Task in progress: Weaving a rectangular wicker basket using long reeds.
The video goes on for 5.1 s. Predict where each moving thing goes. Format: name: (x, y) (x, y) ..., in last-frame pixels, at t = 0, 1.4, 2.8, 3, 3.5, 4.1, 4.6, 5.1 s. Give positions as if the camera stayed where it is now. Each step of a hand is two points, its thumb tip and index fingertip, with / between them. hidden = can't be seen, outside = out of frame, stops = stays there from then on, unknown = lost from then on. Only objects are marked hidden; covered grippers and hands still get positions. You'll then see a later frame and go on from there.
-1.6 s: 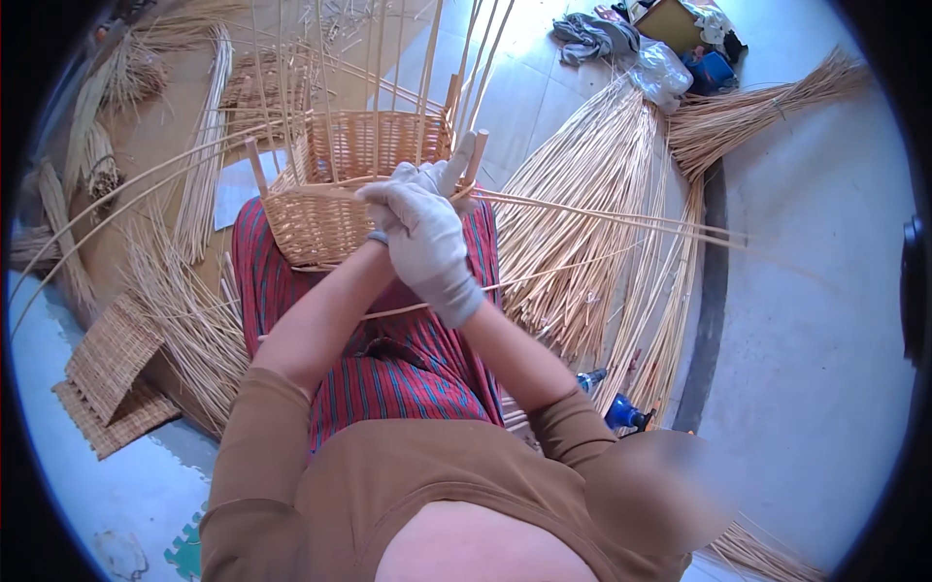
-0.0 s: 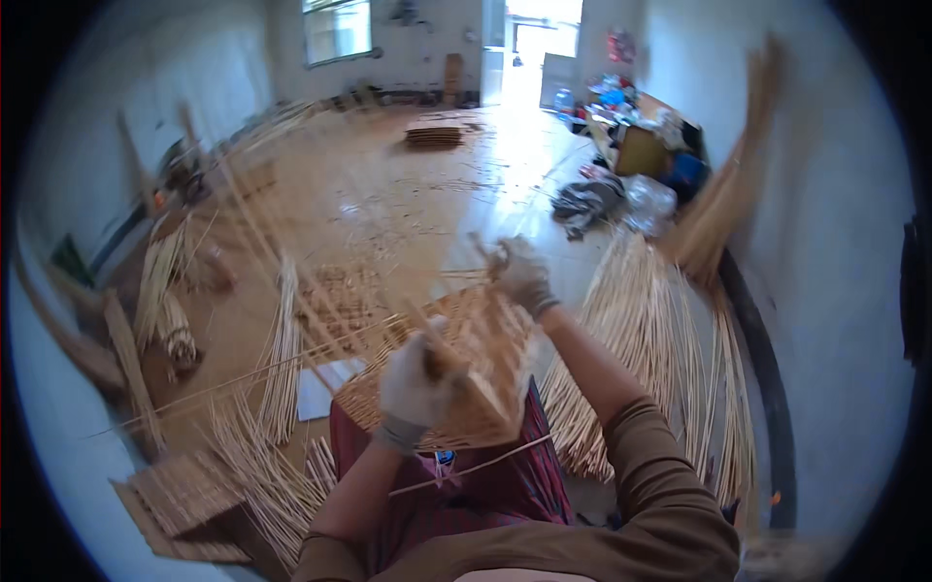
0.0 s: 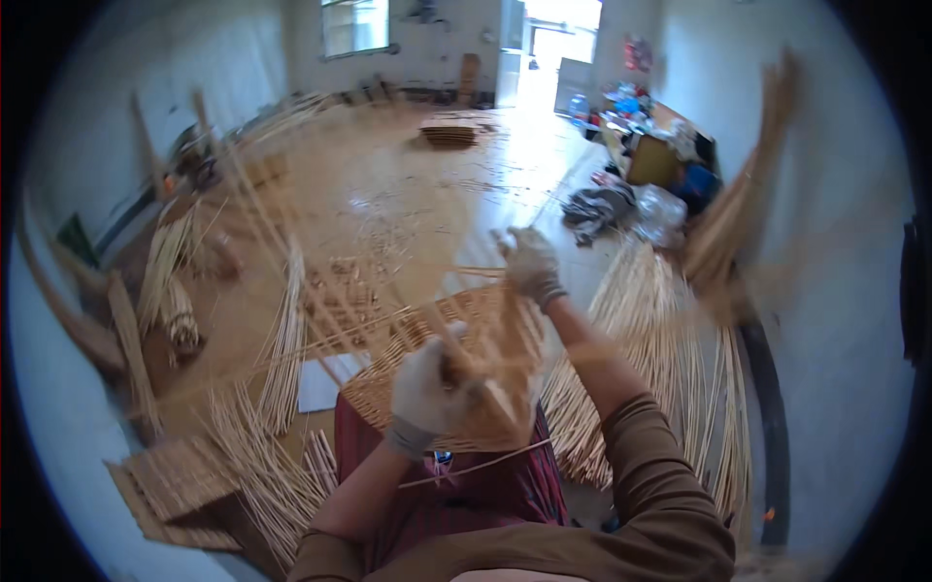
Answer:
rectangular wicker basket: (451, 371) (472, 341) (451, 368) stops
left hand: (476, 368)/(448, 325) (431, 291)/(428, 279) (372, 371)/(376, 339) (376, 372)/(388, 339) (387, 374)/(384, 346) (406, 362)/(399, 345) (403, 358)/(398, 348) (387, 361)/(369, 336)
right hand: (506, 246)/(511, 240) (526, 283)/(535, 288) (334, 438)/(328, 421) (337, 428)/(336, 423) (465, 359)/(455, 357) (482, 319)/(477, 305) (384, 279)/(386, 227) (451, 374)/(449, 373)

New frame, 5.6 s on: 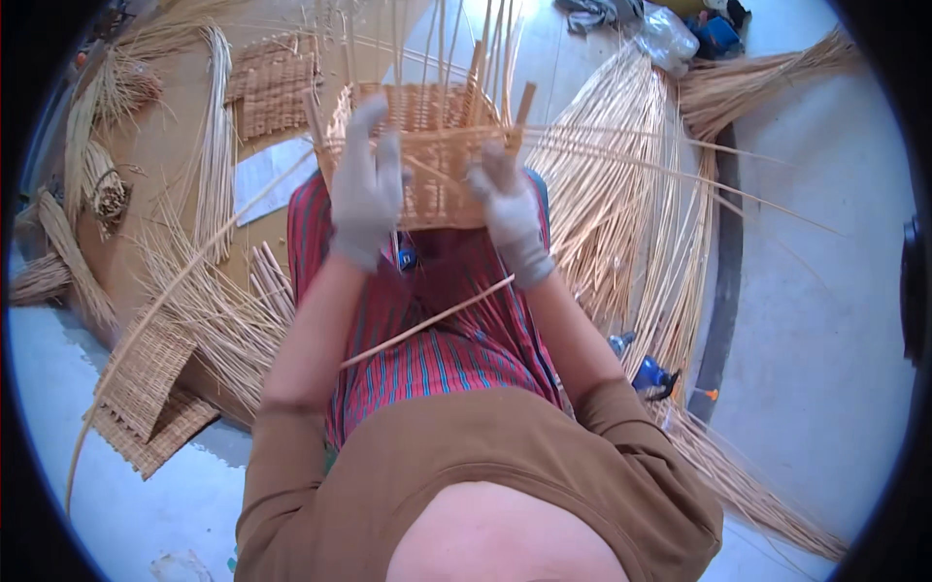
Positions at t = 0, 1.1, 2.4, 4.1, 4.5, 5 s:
left hand: (389, 141)/(389, 135) (469, 154)/(491, 106) (389, 134)/(374, 145) (343, 177)/(335, 153) (278, 200)/(300, 156) (320, 188)/(314, 147)
right hand: (478, 168)/(483, 150) (547, 81)/(560, 69) (485, 100)/(491, 91) (493, 155)/(496, 135) (273, 251)/(270, 230) (267, 259)/(280, 243)

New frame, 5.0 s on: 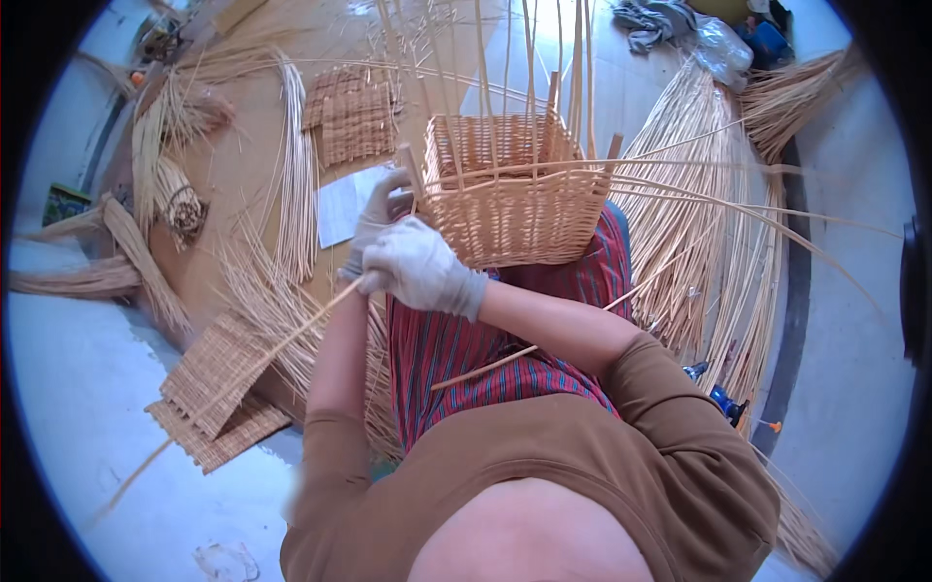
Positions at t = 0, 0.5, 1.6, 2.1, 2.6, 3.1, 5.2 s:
left hand: (416, 214)/(408, 173) (437, 208)/(439, 183) (431, 171)/(420, 157) (510, 160)/(498, 170) (501, 164)/(493, 175) (501, 143)/(483, 132) (441, 188)/(400, 166)
right hand: (366, 283)/(379, 268) (504, 201)/(506, 197) (513, 174)/(505, 156) (539, 215)/(537, 207) (581, 146)/(584, 139) (631, 170)/(624, 165) (569, 197)/(564, 179)

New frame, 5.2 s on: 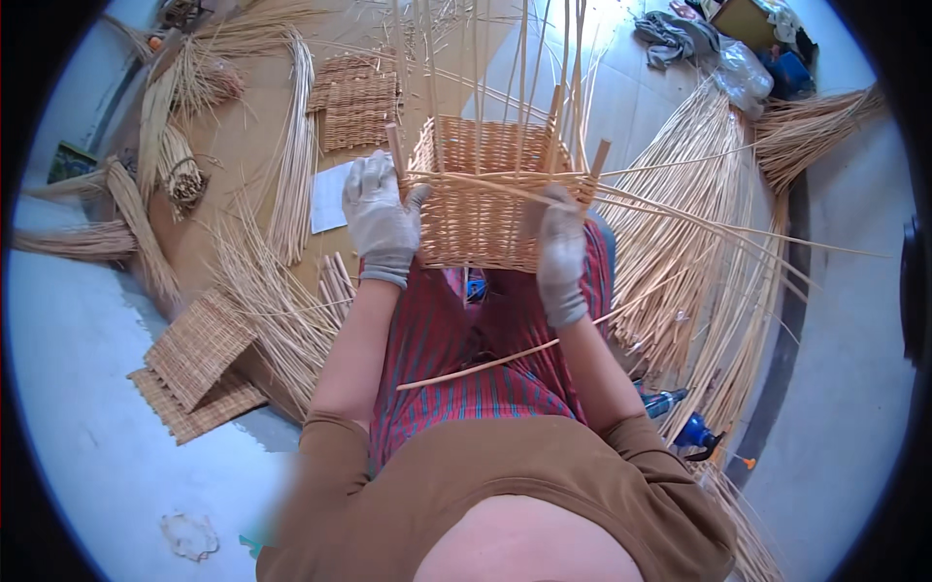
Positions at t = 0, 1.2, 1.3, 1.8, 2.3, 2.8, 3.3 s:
rectangular wicker basket: (492, 195) (494, 196) (502, 189) (501, 194) (502, 187) (545, 222) (658, 224)
left hand: (426, 187)/(387, 162) (460, 160)/(446, 172) (471, 157)/(455, 169) (545, 153)/(524, 150) (538, 170)/(530, 147) (360, 147)/(357, 136) (594, 187)/(610, 122)
right hand: (552, 209)/(550, 189) (480, 81)/(499, 31) (559, 137)/(579, 102) (588, 105)/(596, 65) (583, 163)/(589, 147) (689, 153)/(677, 151) (671, 294)/(643, 272)

